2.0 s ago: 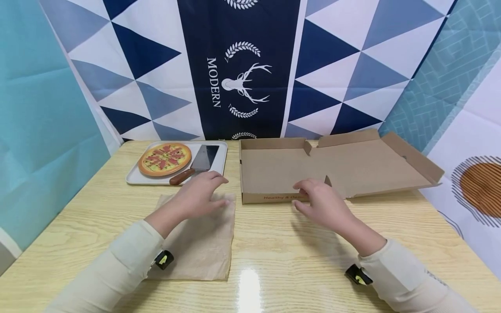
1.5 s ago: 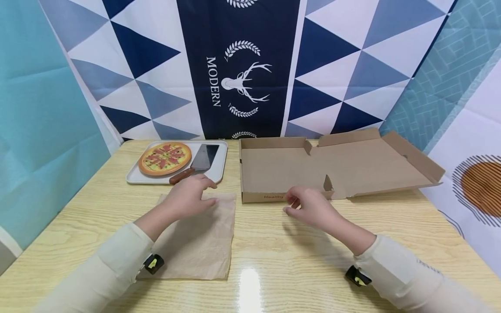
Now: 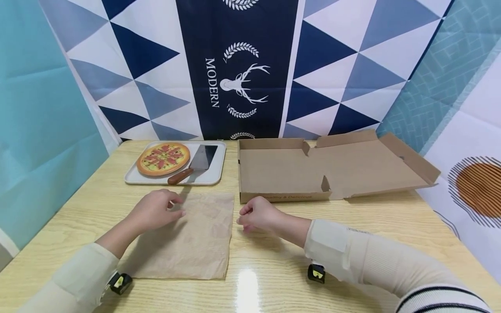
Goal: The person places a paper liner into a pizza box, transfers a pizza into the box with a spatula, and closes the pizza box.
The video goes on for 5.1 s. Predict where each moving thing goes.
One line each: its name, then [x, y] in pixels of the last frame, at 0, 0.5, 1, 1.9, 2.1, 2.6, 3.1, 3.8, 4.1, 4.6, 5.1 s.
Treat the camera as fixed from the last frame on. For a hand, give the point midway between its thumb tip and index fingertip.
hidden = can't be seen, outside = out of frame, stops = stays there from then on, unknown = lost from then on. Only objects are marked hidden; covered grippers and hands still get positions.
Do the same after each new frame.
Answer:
brown paper liner: [188, 235] [188, 235] [187, 235] [186, 235] [189, 232] [192, 228] [201, 218] [223, 206] [234, 201] [245, 195] [260, 187]
left hand: [192, 207] [182, 212] [176, 218] [175, 216] [174, 214] [172, 208] [168, 208] [172, 210] [174, 212] [182, 214] [192, 214]
right hand: [247, 220] [243, 219] [240, 219] [237, 222] [236, 216] [236, 208] [245, 198] [264, 185] [274, 179] [287, 172] [304, 169]

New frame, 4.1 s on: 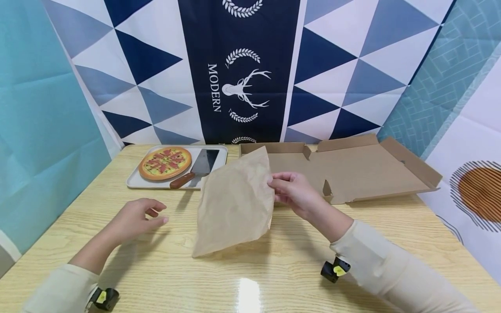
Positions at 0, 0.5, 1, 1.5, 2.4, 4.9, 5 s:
brown paper liner: [235, 203] [246, 197] [261, 189] [273, 182] [293, 171] [316, 161] [315, 161]
left hand: [175, 215] [183, 216] [193, 217] [204, 214] [216, 210] [248, 180] [248, 180]
right hand: [275, 182] [288, 175] [304, 172] [317, 167] [339, 155] [355, 143] [353, 142]

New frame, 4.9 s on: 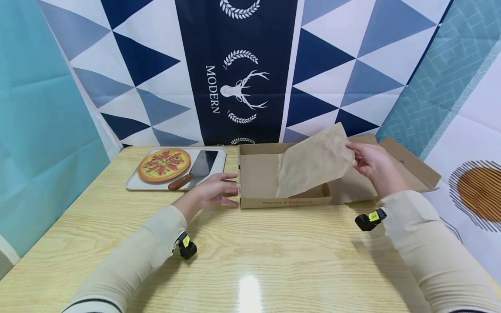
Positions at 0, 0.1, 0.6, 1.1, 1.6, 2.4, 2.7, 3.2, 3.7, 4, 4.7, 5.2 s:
brown paper liner: [315, 162] [314, 162] [312, 163] [306, 168] [298, 169] [289, 168] [285, 168] [276, 170] [277, 171] [278, 171] stops
right hand: [353, 143] [351, 143] [348, 144] [343, 150] [335, 154] [323, 151] [319, 153] [312, 154] [311, 155] [312, 156] [312, 162] [310, 164]

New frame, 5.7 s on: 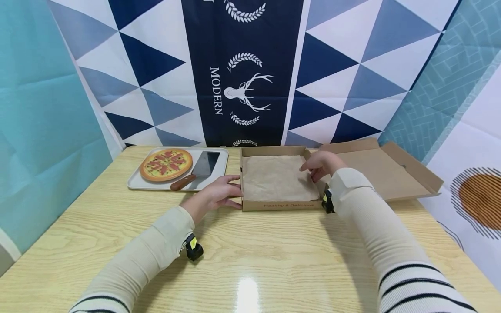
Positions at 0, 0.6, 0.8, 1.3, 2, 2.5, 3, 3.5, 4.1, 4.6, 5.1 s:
left hand: [250, 184] [250, 185] [250, 184] [249, 186] [251, 185] [252, 186] [251, 188] [242, 188] [234, 188] [230, 188] [226, 186]
right hand: [312, 168] [309, 170] [309, 168] [312, 164] [313, 167] [301, 171] [290, 177] [280, 183] [268, 186] [256, 190] [242, 192]

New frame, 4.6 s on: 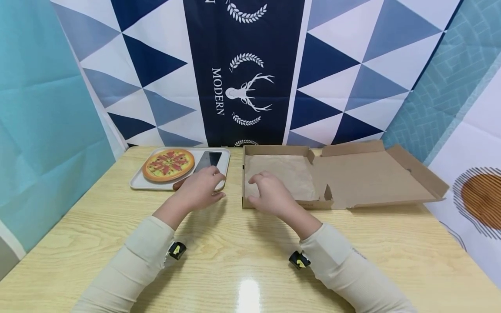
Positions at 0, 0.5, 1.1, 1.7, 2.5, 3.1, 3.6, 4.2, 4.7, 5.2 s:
metal spatula with wooden handle: [202, 168] [202, 168] [202, 168] [202, 168] [202, 168] [198, 172] [198, 171] [199, 173] [201, 174] [200, 178]
left hand: [232, 188] [228, 186] [215, 183] [210, 180] [204, 184] [198, 183] [197, 184] [203, 191] [205, 189] [198, 193]
right hand: [258, 190] [244, 192] [232, 194] [226, 195] [226, 187] [230, 180] stops

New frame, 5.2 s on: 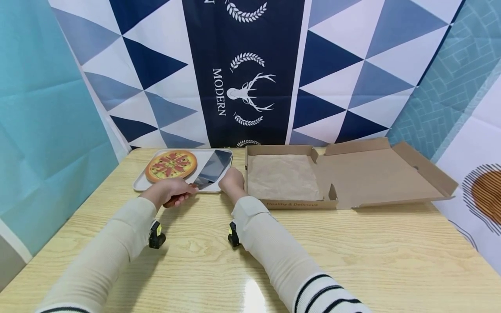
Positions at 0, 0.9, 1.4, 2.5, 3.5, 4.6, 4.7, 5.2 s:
metal spatula with wooden handle: [201, 179] [197, 180] [186, 187] [164, 202] [144, 205] [128, 200] stops
left hand: [201, 195] [189, 194] [175, 202] [144, 215] [127, 214] [114, 207] stops

